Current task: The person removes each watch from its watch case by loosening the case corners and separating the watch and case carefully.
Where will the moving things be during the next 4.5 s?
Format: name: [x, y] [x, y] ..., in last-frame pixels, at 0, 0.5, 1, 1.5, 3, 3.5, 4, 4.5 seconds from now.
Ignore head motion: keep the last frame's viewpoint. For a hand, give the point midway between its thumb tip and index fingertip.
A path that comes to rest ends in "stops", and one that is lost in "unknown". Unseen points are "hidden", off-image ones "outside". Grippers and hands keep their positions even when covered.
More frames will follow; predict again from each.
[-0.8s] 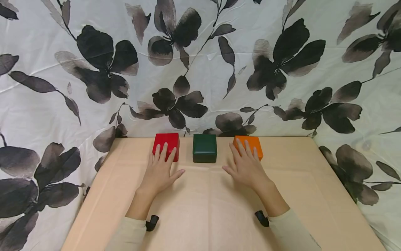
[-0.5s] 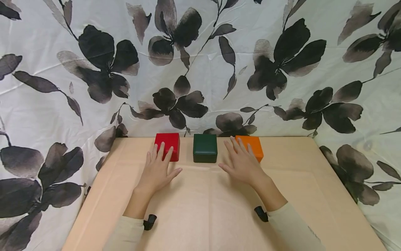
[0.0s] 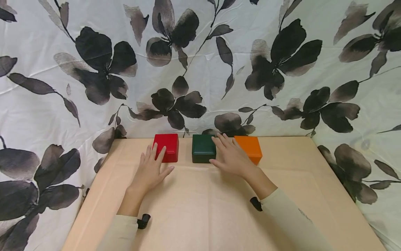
left hand: [173, 158] [165, 155] [164, 153] [161, 153] [162, 156] stops
right hand: [216, 149] [208, 145] [197, 142] [186, 143] [177, 147] stops

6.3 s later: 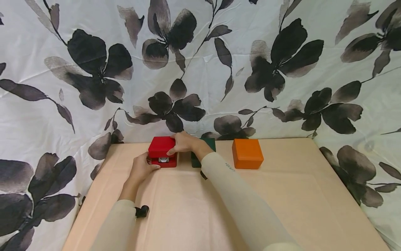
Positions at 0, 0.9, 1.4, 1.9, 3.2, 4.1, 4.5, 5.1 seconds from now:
left hand: [161, 161] [161, 162] [161, 162] [161, 162] [161, 161] [160, 160] [158, 155] [159, 151]
right hand: [173, 146] [173, 142] [173, 139] [173, 135] [176, 126] [178, 129] [178, 136] [176, 143]

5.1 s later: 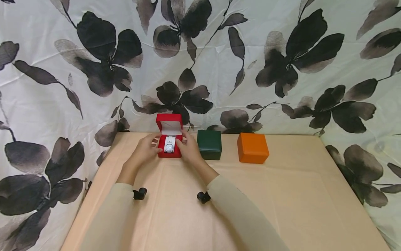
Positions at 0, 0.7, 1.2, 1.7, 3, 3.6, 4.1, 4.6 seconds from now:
right hand: [183, 135] [183, 141] stops

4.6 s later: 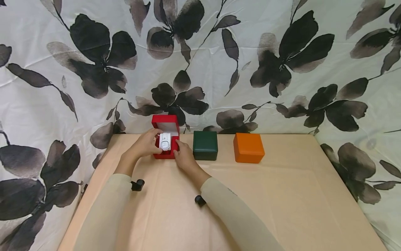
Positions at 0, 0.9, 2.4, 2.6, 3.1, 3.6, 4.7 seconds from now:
white wristwatch: [165, 144] [167, 142] [196, 151] [202, 154] [211, 157] [218, 161] [220, 164]
white watch cushion: [164, 139] [165, 137] [193, 145] [199, 147] [208, 151] [215, 154] [217, 156]
left hand: [167, 142] [168, 140] [197, 147] [202, 150] [211, 153] [218, 156] [221, 159]
right hand: [179, 145] [181, 140] [203, 148] [208, 151] [218, 155] [224, 158] [226, 160]

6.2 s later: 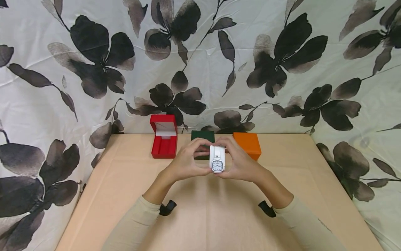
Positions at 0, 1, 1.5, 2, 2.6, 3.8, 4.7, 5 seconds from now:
white watch cushion: [214, 156] [212, 156] [211, 155] [211, 154] [209, 153] [208, 153] stops

